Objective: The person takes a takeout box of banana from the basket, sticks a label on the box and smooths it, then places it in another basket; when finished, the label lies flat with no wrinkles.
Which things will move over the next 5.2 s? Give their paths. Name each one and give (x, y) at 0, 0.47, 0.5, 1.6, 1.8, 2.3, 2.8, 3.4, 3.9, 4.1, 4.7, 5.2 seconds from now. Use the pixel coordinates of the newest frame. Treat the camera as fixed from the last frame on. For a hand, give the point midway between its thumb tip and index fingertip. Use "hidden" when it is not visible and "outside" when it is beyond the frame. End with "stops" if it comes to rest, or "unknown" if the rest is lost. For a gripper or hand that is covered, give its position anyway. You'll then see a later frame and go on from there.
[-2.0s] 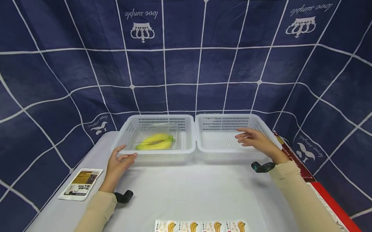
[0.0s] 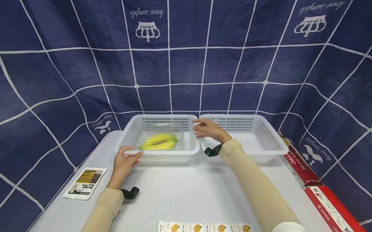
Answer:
clear plastic box of bananas: (160, 138) (160, 138) (160, 138) (160, 138) (160, 138) (159, 138) (161, 136) (164, 130) (165, 128) (167, 128) (174, 134) (183, 141)
right hand: (191, 126) (183, 125) (183, 125) (174, 130) (173, 130) (170, 130) (171, 128) (178, 122) (181, 122) (184, 122) (196, 128) (207, 135)

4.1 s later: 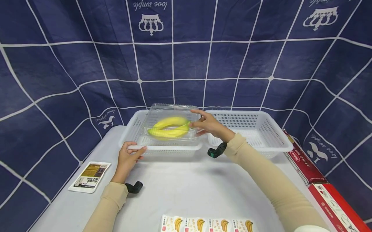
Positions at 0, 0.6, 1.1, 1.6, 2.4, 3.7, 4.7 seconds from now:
clear plastic box of bananas: (170, 124) (178, 131) (187, 138) (192, 148) (200, 168) (205, 176) (206, 175)
right hand: (188, 118) (200, 124) (210, 132) (217, 143) (226, 163) (227, 170) (230, 161)

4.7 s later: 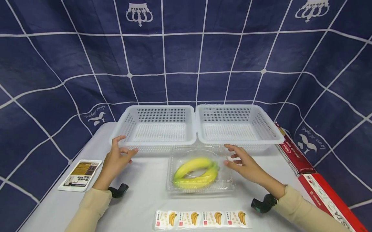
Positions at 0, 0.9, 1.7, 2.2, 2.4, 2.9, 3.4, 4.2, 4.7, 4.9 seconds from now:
banana sticker label: (167, 218) (167, 218) (167, 218) (166, 216) (166, 216) (166, 216) (166, 218) (181, 216) (183, 217) (185, 220)
left hand: (127, 144) (156, 199) (153, 220) (157, 214) (159, 215) (163, 215) (164, 217) (160, 216) (156, 218) (155, 216)
right hand: (223, 156) (199, 181) (181, 224) (171, 224) (172, 223) (168, 225) (166, 223) (179, 219) (186, 213) (187, 215)

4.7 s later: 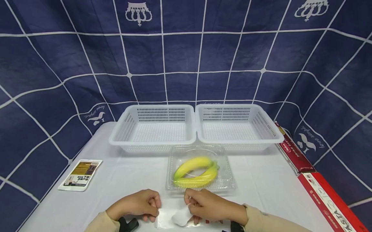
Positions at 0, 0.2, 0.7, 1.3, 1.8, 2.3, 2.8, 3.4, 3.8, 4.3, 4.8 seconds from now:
banana sticker label: (183, 216) (185, 219) (180, 207) (186, 189) (193, 172) (199, 161) (201, 157) (200, 160) stops
left hand: (156, 217) (155, 215) (157, 193) (159, 173) (164, 157) (170, 157) (173, 160) stops
right hand: (186, 212) (186, 214) (185, 206) (187, 184) (192, 168) (199, 161) (201, 154) (200, 156) (200, 156) (200, 157) (198, 163)

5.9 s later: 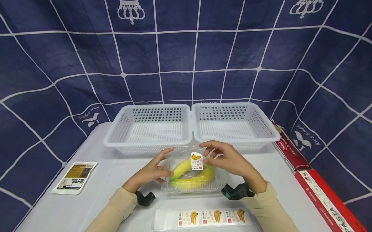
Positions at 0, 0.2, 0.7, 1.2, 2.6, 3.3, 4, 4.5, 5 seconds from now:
clear plastic box of bananas: (195, 171) (195, 171) (195, 172) (195, 172) (200, 172) (208, 148) (218, 123) (219, 114) (222, 112)
banana sticker label: (197, 161) (197, 161) (197, 162) (197, 162) (202, 161) (208, 138) (218, 115) (219, 106) (224, 103)
left hand: (171, 162) (171, 164) (171, 166) (170, 166) (171, 165) (176, 142) (187, 118) (193, 109) (200, 105)
right hand: (201, 156) (219, 144) (273, 124) (286, 132) (276, 135) stops

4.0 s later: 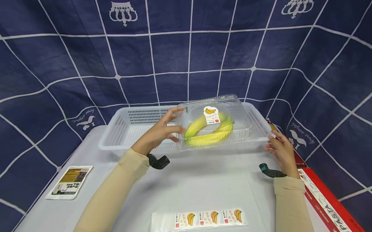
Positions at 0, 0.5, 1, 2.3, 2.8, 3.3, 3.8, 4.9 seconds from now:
clear plastic box of bananas: (213, 124) (214, 115) (217, 112) (221, 123) (222, 126) stops
banana sticker label: (212, 115) (214, 107) (218, 104) (224, 115) (225, 118) stops
left hand: (182, 119) (188, 110) (195, 106) (206, 111) (207, 113) (206, 112) (206, 115) (209, 119)

